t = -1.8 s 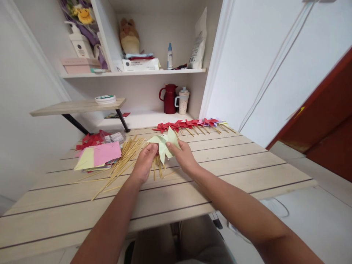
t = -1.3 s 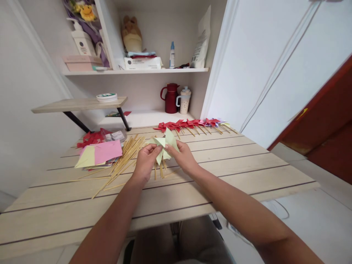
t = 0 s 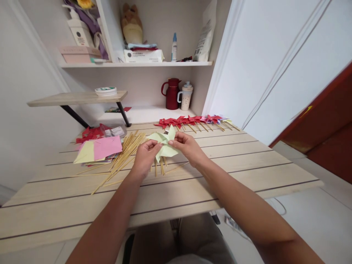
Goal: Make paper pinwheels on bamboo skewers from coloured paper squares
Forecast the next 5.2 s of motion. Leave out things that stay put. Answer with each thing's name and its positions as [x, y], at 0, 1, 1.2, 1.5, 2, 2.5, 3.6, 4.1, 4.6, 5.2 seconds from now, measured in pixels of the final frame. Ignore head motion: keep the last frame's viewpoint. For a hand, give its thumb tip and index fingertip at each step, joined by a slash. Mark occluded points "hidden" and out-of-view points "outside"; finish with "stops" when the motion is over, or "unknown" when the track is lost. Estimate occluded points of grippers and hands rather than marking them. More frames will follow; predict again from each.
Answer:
left hand: [166, 144]/[162, 146] [164, 142]/[162, 144] [163, 141]/[165, 144] [166, 144]/[164, 146] [165, 144]/[164, 146] [166, 144]/[163, 146] [165, 142]/[166, 147] [165, 141]/[169, 147] [166, 143]/[162, 152] [162, 141]/[158, 151]
right hand: [167, 142]/[169, 140] [168, 144]/[169, 138] [168, 144]/[169, 139] [166, 147]/[167, 139] [168, 143]/[170, 139] [166, 145]/[168, 144] [168, 145]/[172, 147] [169, 142]/[174, 146] [167, 142]/[171, 141] [165, 145]/[167, 141]

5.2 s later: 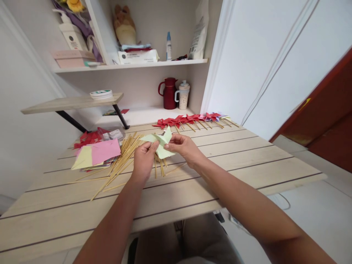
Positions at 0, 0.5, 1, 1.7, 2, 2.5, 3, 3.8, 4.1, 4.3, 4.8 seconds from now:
light green paper pinwheel: [161, 142] [165, 144] [165, 143] [163, 144] [158, 142] [162, 143] [162, 142] [152, 140] [153, 138] [155, 138] [158, 140]
left hand: [160, 143]/[156, 153] [163, 144]/[161, 154] [163, 142]/[161, 142] [164, 143]/[159, 149] [157, 140]/[154, 144] [160, 143]/[157, 152] [159, 141]/[156, 148] [151, 138]/[149, 145] [153, 137]/[151, 144] [154, 138]/[152, 145] [159, 139]/[155, 146]
right hand: [162, 146]/[165, 142] [164, 145]/[166, 142] [166, 143]/[171, 143] [165, 144]/[168, 139] [172, 133]/[174, 139] [164, 144]/[169, 147] [166, 140]/[168, 146] [155, 156]/[157, 149] [160, 149]/[161, 150] [163, 147]/[164, 150] [166, 147]/[168, 151]

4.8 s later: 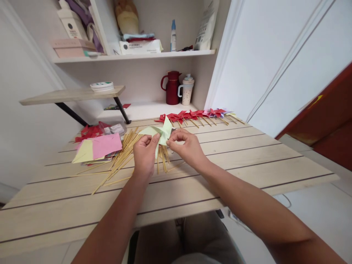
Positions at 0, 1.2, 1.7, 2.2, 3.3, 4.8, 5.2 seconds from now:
light green paper pinwheel: [161, 134] [164, 135] [164, 135] [166, 135] [168, 135] [168, 137] [170, 138]
left hand: [162, 134]/[158, 141] [164, 136]/[162, 141] [164, 135]/[162, 141] [166, 136]/[164, 142] [172, 138]/[168, 138] [168, 139]/[168, 142] [171, 141]/[170, 141]
right hand: [169, 142]/[171, 146] [169, 143]/[174, 147] [166, 139]/[176, 147] [167, 138]/[175, 126] [169, 138]/[170, 139] [169, 136]/[170, 133] [169, 136]/[172, 138]

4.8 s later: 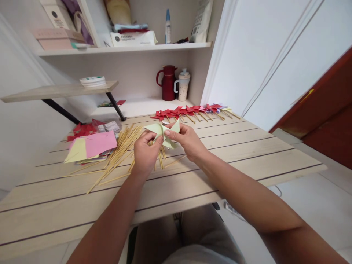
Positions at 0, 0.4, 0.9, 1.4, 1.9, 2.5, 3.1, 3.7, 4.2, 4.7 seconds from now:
light green paper pinwheel: [163, 133] [165, 134] [165, 135] [165, 133] [161, 139] [162, 142] [165, 143] [166, 145] stops
left hand: [164, 136]/[164, 138] [166, 137]/[166, 137] [167, 137]/[167, 139] [167, 137]/[165, 140] [166, 141]/[163, 142] [168, 142]/[166, 144] [168, 144]/[165, 149] stops
right hand: [164, 132]/[165, 129] [165, 132]/[168, 134] [166, 132]/[168, 133] [166, 134]/[168, 134] [161, 137]/[164, 135] [163, 137]/[160, 141] [167, 133]/[163, 137] [169, 143]/[168, 145] [172, 144]/[171, 148] [173, 145]/[170, 150]

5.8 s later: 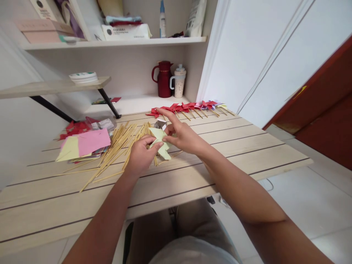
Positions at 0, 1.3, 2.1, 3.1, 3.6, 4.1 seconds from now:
light green paper pinwheel: [160, 142] [157, 130] [155, 132] [149, 131] stops
left hand: [163, 143]/[161, 147] [157, 136]/[156, 132] [157, 135]/[154, 137] [149, 132]/[147, 132] stops
right hand: [165, 139]/[156, 111] [161, 130]/[168, 102] [158, 133]/[164, 105] [160, 128]/[151, 119] [158, 129]/[157, 119] [164, 121]/[162, 116]

